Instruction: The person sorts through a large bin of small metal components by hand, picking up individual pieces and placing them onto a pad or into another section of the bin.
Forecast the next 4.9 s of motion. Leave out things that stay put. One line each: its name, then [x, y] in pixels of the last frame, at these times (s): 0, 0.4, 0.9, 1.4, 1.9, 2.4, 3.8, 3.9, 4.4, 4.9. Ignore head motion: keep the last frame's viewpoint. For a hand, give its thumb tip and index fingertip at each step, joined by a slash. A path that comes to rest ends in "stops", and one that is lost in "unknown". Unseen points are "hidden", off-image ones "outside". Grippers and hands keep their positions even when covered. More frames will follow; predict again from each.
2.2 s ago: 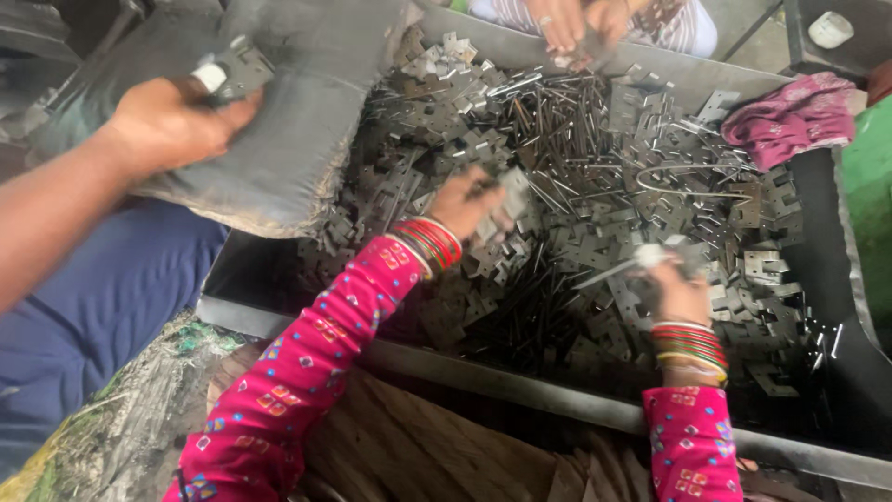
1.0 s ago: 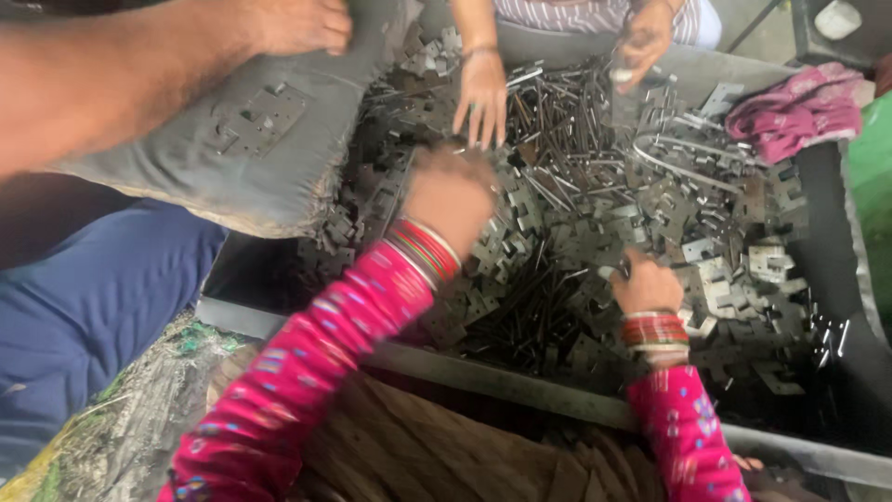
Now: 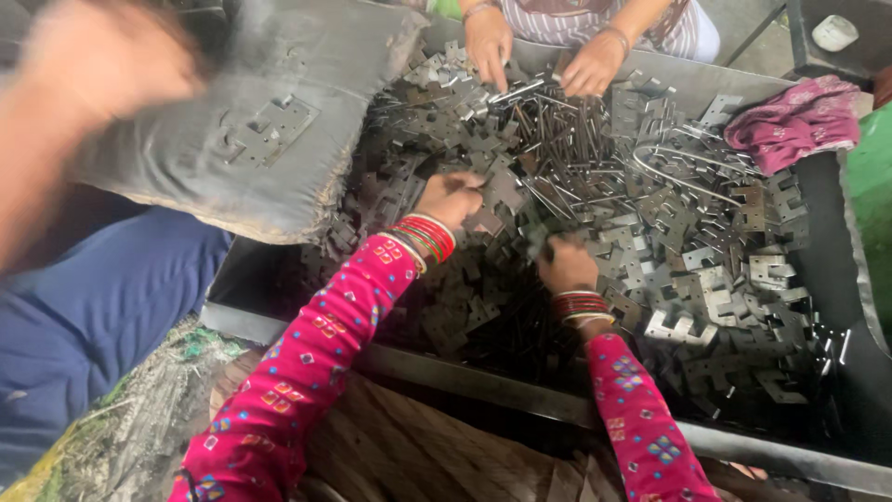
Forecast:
steel hinge piece: [495, 199] [512, 227] [398, 182] [263, 129] [263, 129] hidden hidden hidden hidden hidden
steel hinge piece: hidden hidden hidden hidden hidden [507, 253] [256, 130] [256, 130] hidden hidden
notched hinge leaf: [541, 245] [622, 291] hidden hidden hidden hidden hidden hidden hidden hidden
notched hinge leaf: hidden hidden hidden hidden hidden hidden [607, 281] [619, 269] [643, 296] [673, 262]
left hand: [478, 197]/[488, 181] [518, 218]/[522, 212] [411, 166]/[408, 148] [458, 191]/[456, 177] [506, 271]/[505, 268] [506, 238]/[503, 224] [419, 163]/[413, 151] [475, 234]/[474, 231] [511, 290]/[512, 279] [507, 254]/[508, 239]
right hand: [539, 256]/[557, 247] [639, 254]/[619, 260] [568, 264]/[582, 246] [576, 274]/[584, 249] [635, 235]/[645, 235] [576, 247]/[590, 249] [622, 281]/[629, 276] [643, 274]/[652, 269] [661, 263]/[634, 262] [640, 262]/[643, 258]

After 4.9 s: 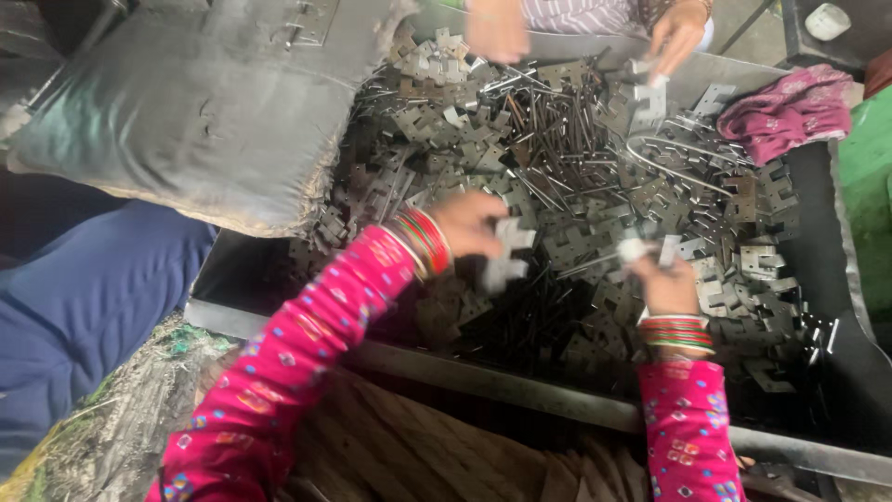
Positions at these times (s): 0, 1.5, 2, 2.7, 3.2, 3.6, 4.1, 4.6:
steel hinge piece: [507, 254] [253, 108] [253, 108] hidden hidden hidden hidden hidden
steel hinge piece: hidden hidden [503, 291] [481, 183] [527, 218] [414, 172] [263, 109] [263, 109]
notched hinge leaf: hidden [650, 287] [633, 266] [636, 290] hidden hidden hidden hidden
notched hinge leaf: hidden hidden hidden hidden hidden [640, 273] [649, 259] [600, 270]
left hand: [498, 247]/[498, 231] [476, 228]/[476, 222] [492, 285]/[492, 277] [487, 175]/[492, 177] [503, 243]/[509, 214] [319, 100]/[317, 91] [480, 244]/[472, 231] [483, 312]/[482, 304]
right hand: [631, 254]/[634, 250] [668, 276]/[658, 271] [599, 268]/[613, 279] [645, 252]/[623, 255] [580, 284]/[601, 274] [617, 278]/[635, 271] [698, 266]/[694, 255] [603, 253]/[592, 258]

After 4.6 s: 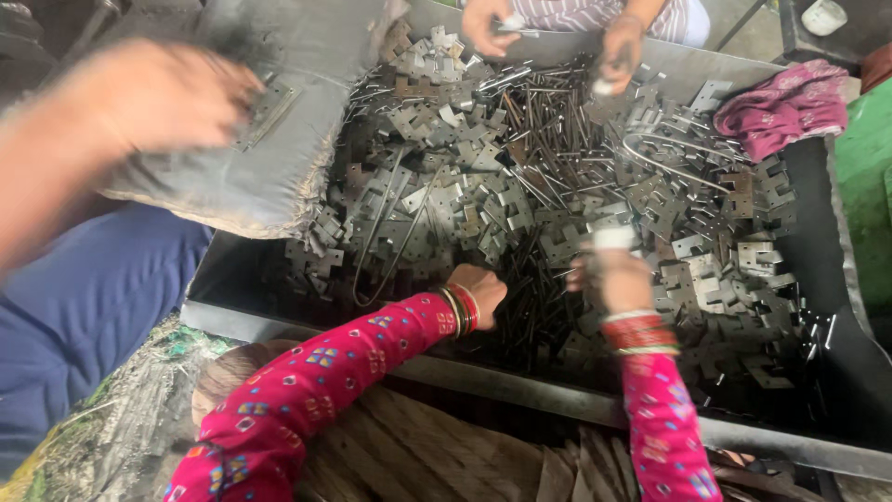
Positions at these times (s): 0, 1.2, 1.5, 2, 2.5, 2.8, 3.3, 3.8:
steel hinge piece: hidden [464, 166] [271, 90] [254, 117] stops
steel hinge piece: hidden hidden hidden hidden [532, 264] [504, 210] [517, 242] [523, 267]
notched hinge leaf: hidden hidden hidden [623, 285] [673, 279] [538, 253] [583, 296] hidden
left hand: [482, 312]/[480, 304] [443, 192]/[447, 167] [263, 97]/[258, 89] [477, 288]/[473, 287] [512, 253]/[511, 256] [493, 203]/[499, 185] [531, 240]/[528, 229] [513, 265]/[517, 247]
right hand: [599, 250]/[589, 255] [580, 297]/[595, 284] [603, 335]/[616, 311] [640, 300]/[643, 285] [669, 261]/[652, 254] [537, 268]/[545, 255] [600, 265]/[577, 269] [577, 304]/[593, 288]

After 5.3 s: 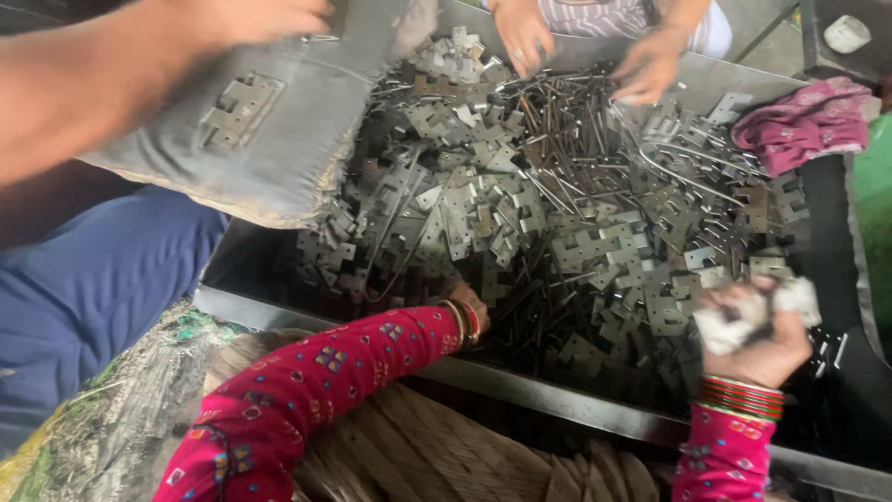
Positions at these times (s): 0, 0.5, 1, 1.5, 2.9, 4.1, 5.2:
steel hinge piece: hidden [485, 245] [485, 200] [525, 223] [273, 111] stops
steel hinge piece: hidden hidden hidden hidden [529, 291] [547, 271] [207, 112]
notched hinge leaf: [733, 319] [687, 293] [648, 270] hidden hidden hidden hidden
left hand: [475, 324]/[472, 325] [507, 245]/[501, 237] [490, 176]/[494, 166] [498, 257]/[505, 229] [535, 279]/[529, 272] [546, 273]/[528, 245] [506, 270]/[506, 267]
right hand: [783, 293]/[757, 283] [525, 258]/[546, 251] [662, 238]/[649, 246] [557, 276]/[563, 260] [730, 249]/[636, 256] [574, 253]/[544, 269] [573, 272]/[587, 252]

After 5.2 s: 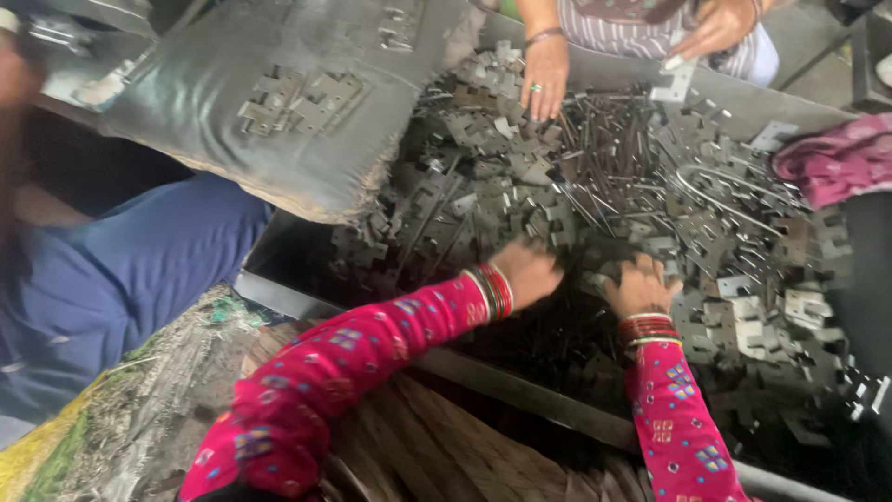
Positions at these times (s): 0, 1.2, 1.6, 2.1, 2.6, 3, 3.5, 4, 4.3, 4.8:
steel hinge piece: hidden [559, 238] [553, 238] [569, 235] [402, 143] [256, 63] [246, 77] [235, 91] [229, 99] [229, 99]
steel hinge piece: hidden hidden hidden hidden hidden hidden hidden [543, 261] [539, 283] [517, 201]
notched hinge leaf: [608, 259] [645, 294] [586, 256] [602, 298] hidden hidden hidden hidden hidden hidden
notched hinge leaf: hidden hidden hidden hidden hidden hidden [692, 297] [634, 294] [643, 302] [662, 317]
left hand: [539, 277]/[538, 274] [548, 236]/[547, 224] [543, 240]/[545, 230] [581, 261]/[570, 243] [420, 131]/[416, 115] [244, 67]/[234, 58] [519, 243]/[520, 243] [538, 285]/[533, 281] [547, 253]/[541, 247] [537, 169]/[538, 182]
right hand: [604, 285]/[620, 266] [664, 264]/[625, 276] [572, 281]/[594, 270] [623, 263]/[605, 267] [585, 305]/[587, 279] [591, 319]/[596, 284] [752, 289]/[728, 282] [618, 286]/[620, 290] [564, 318]/[583, 310] [671, 289]/[643, 279]

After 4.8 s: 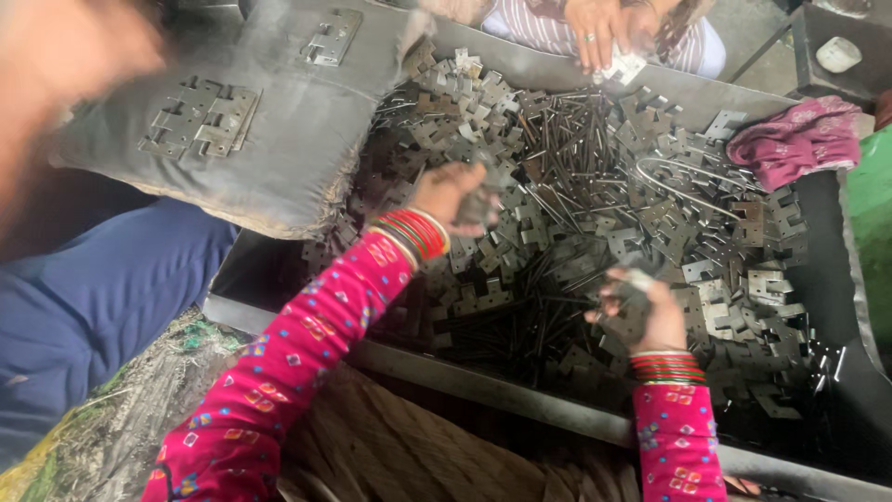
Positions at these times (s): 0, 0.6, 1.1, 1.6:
steel hinge piece: [478, 204] [494, 183] hidden hidden
left hand: [494, 171]/[498, 183] [475, 216]/[478, 184] [268, 111]/[254, 99] [505, 261]/[496, 243]
right hand: [633, 278]/[607, 271] [569, 317]/[574, 292] [581, 293]/[584, 279] [874, 357]/[887, 340]

